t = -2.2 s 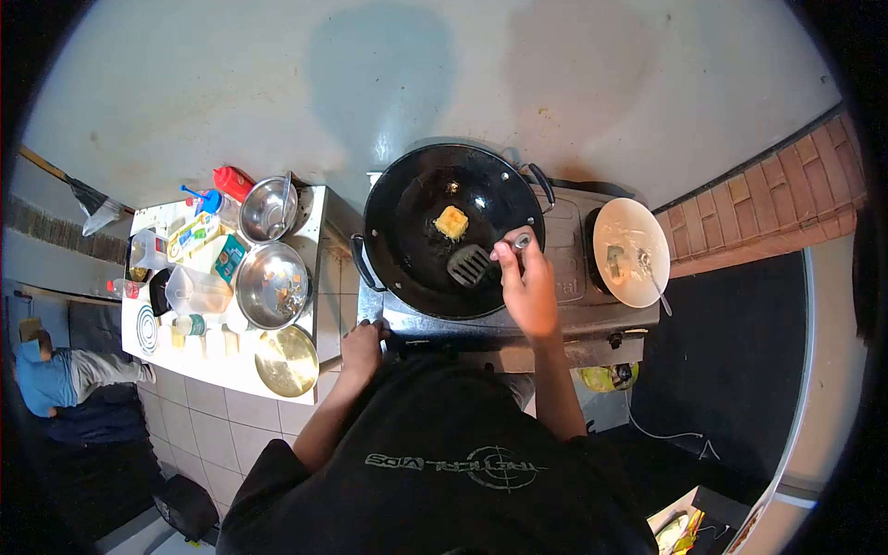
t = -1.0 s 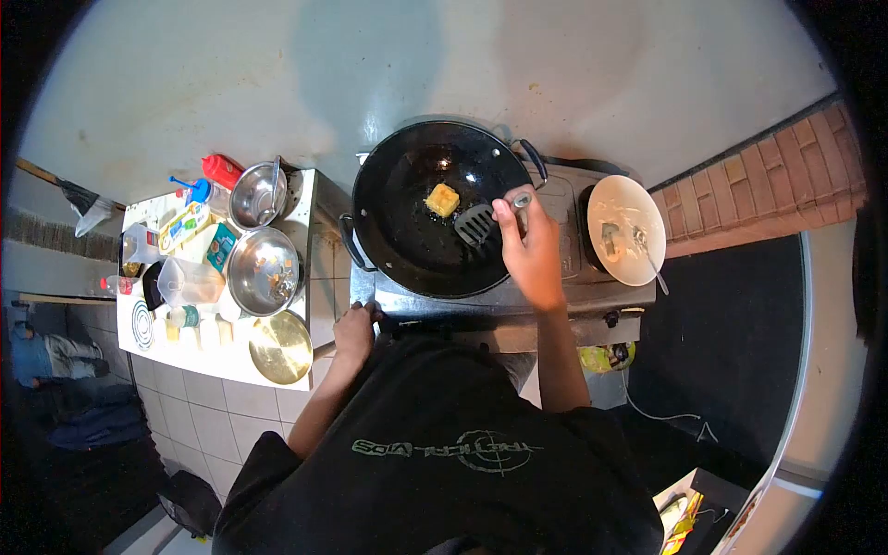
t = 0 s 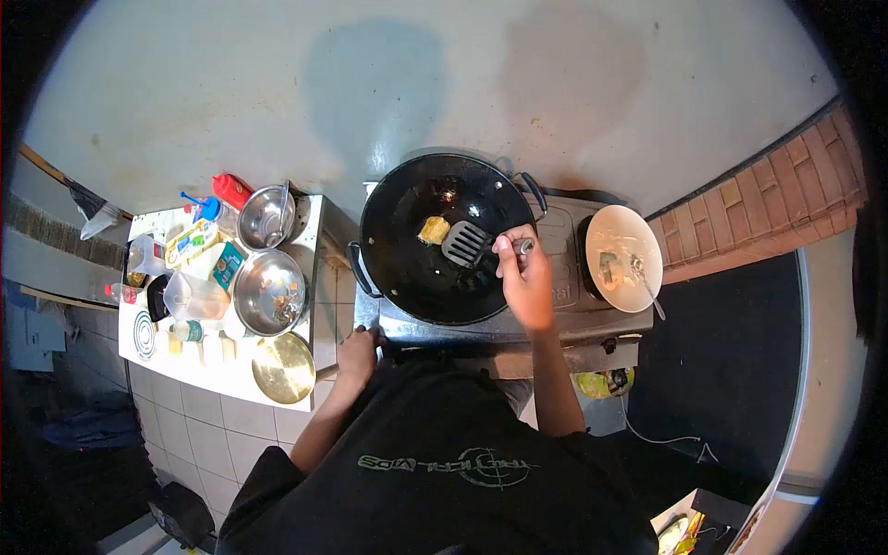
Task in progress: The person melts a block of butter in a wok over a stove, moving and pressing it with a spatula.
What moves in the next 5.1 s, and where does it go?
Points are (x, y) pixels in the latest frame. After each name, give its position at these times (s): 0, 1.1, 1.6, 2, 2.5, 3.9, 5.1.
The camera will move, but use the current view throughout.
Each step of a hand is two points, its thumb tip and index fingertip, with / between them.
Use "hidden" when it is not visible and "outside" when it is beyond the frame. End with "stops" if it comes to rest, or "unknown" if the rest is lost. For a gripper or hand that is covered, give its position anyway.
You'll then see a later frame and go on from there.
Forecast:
grey slotted spatula: (479, 247) (458, 269) (489, 252) (482, 261) (470, 249) (474, 247) (470, 272)
right hand: (501, 236)/(502, 245) (478, 263)/(485, 268) (510, 241)/(514, 249) (495, 238)/(505, 245) (496, 248)/(500, 245) (502, 247)/(505, 252) (481, 252)/(493, 262)

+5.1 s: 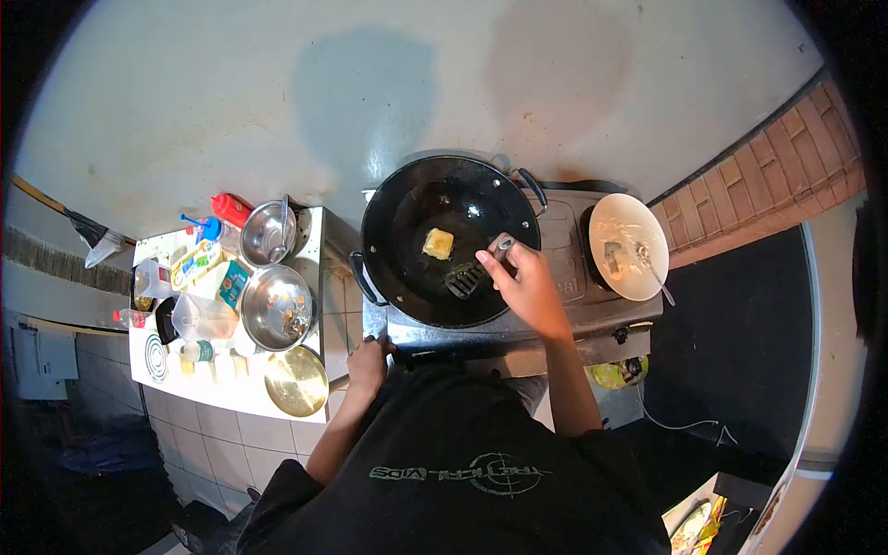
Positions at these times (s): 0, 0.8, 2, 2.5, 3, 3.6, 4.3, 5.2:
grey slotted spatula: (473, 273) (471, 252) (486, 253) (482, 273) (481, 290) (497, 286) (487, 269) (480, 251)
left hand: (390, 345)/(384, 341) (391, 344)/(384, 341) (392, 344)/(384, 341) (393, 344)/(383, 343) (392, 345)/(381, 337) (409, 371)/(390, 355) (387, 344)/(383, 341) (391, 345)/(377, 341)
right hand: (482, 252)/(495, 262) (495, 251)/(500, 256) (502, 241)/(510, 248) (494, 252)/(505, 261) (500, 282)/(505, 286) (503, 256)/(511, 253) (499, 242)/(509, 244) (504, 237)/(509, 242)

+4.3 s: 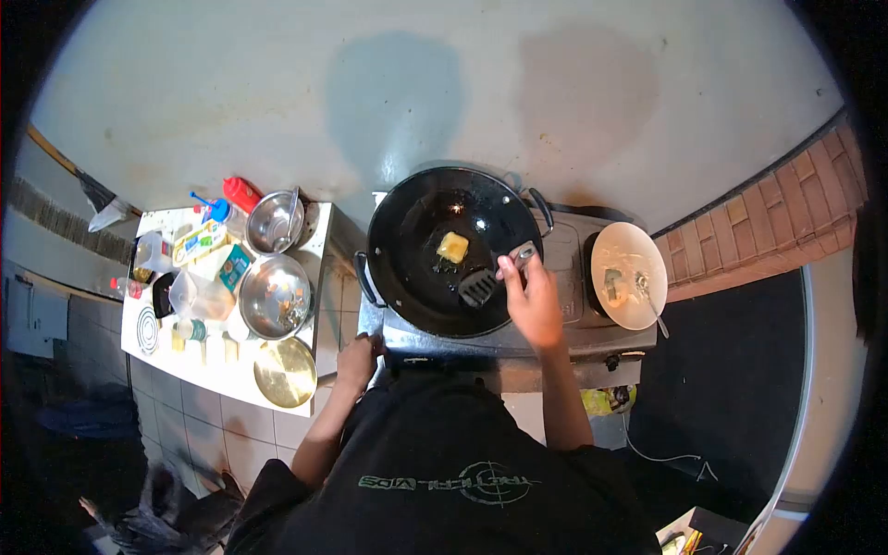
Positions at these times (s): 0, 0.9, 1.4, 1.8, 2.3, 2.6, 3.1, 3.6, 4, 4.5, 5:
grey slotted spatula: (488, 282) (483, 264) (478, 266) (479, 266) (475, 270) (478, 275) (480, 267) (477, 268) (475, 284) (472, 283) (467, 263)

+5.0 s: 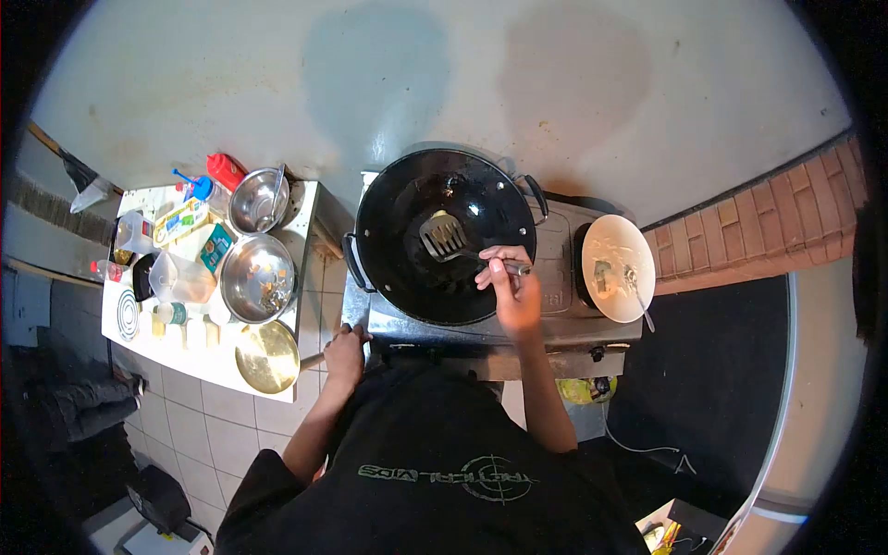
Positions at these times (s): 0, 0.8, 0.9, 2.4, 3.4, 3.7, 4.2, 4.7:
grey slotted spatula: (462, 250) (484, 246) (485, 248) (467, 260) (476, 254) (469, 249) (479, 246) (496, 269)
yellow block of butter: (441, 228) (456, 232) (457, 232) (447, 239) (451, 240) (444, 235) (458, 240) (452, 239)
left hand: (368, 333)/(357, 334) (366, 333)/(361, 342) (363, 333)/(361, 342) (366, 335)/(361, 331) (400, 368)/(371, 330) (401, 367)/(371, 331) (403, 361)/(373, 332) (402, 357)/(370, 331)
right hand: (493, 257)/(493, 255) (512, 254)/(507, 260) (511, 256)/(507, 260) (491, 268)/(487, 278) (495, 255)/(494, 263) (496, 251)/(490, 262) (501, 243)/(501, 241) (504, 238)/(509, 231)

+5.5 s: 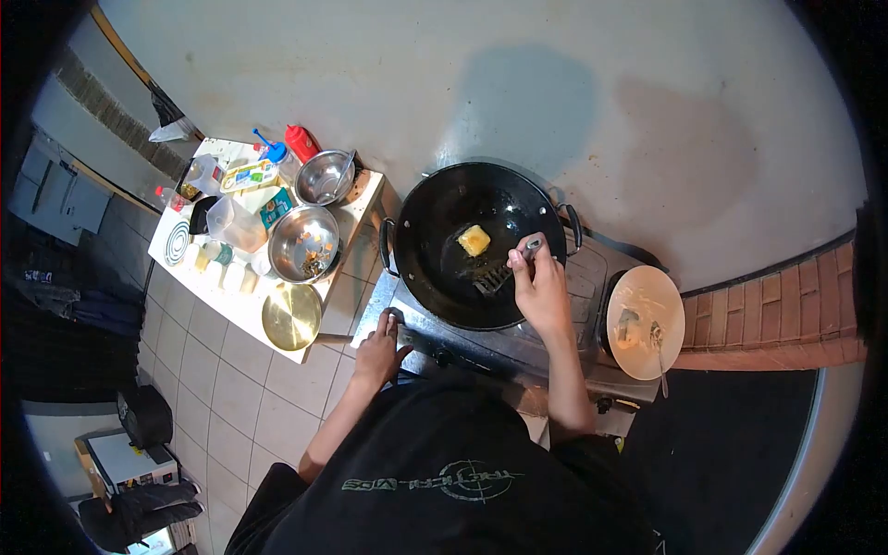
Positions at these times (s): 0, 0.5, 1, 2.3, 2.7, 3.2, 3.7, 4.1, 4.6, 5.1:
grey slotted spatula: (501, 272) (498, 262) (503, 250) (519, 256) (515, 262) (519, 264) (511, 258) (509, 274) (505, 258) (494, 250)
yellow block of butter: (473, 241) (471, 236) (470, 225) (481, 244) (481, 244) (481, 244) (481, 244) (481, 244) (476, 236) (449, 231)
right hand: (514, 248)/(523, 248) (522, 248)/(526, 254) (529, 241)/(531, 246) (531, 247)/(538, 251) (529, 245)/(536, 250) (532, 248)/(541, 251) (528, 245)/(537, 248) (521, 251)/(529, 257) (524, 249)/(527, 255) (524, 240)/(521, 245)

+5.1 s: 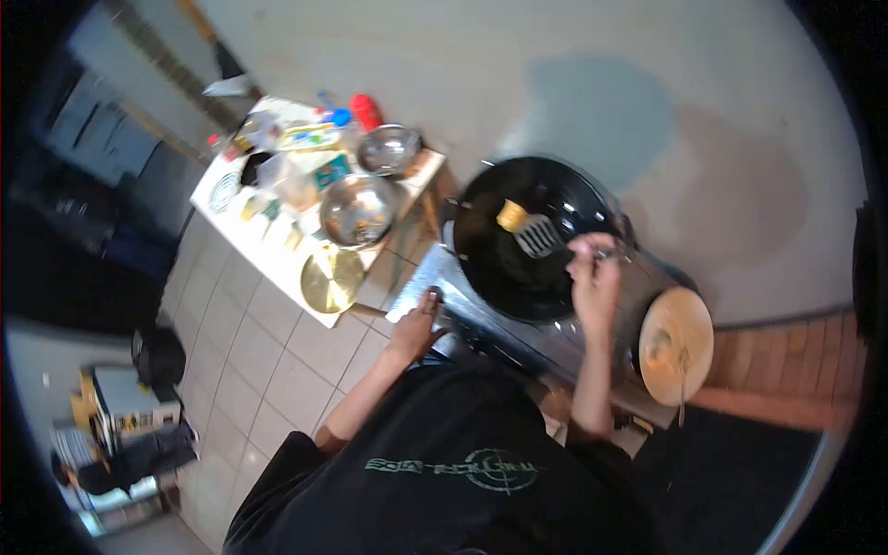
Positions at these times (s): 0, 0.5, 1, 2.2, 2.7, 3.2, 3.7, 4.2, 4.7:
grey slotted spatula: (552, 243) (538, 256) (558, 255) (553, 253) (536, 238) (554, 265) (561, 272) (554, 265) (558, 276)
yellow block of butter: (512, 216) (507, 221) (526, 227) (526, 225) (507, 210) (526, 240) (533, 241) (538, 241) (543, 247)
right hand: (583, 238)/(579, 242) (573, 252)/(572, 255) (582, 251)/(587, 256) (577, 250)/(575, 260) (575, 234)/(570, 241) (574, 249)/(579, 260) (589, 260)/(590, 269) (575, 300)/(577, 291) (623, 327)/(631, 320)

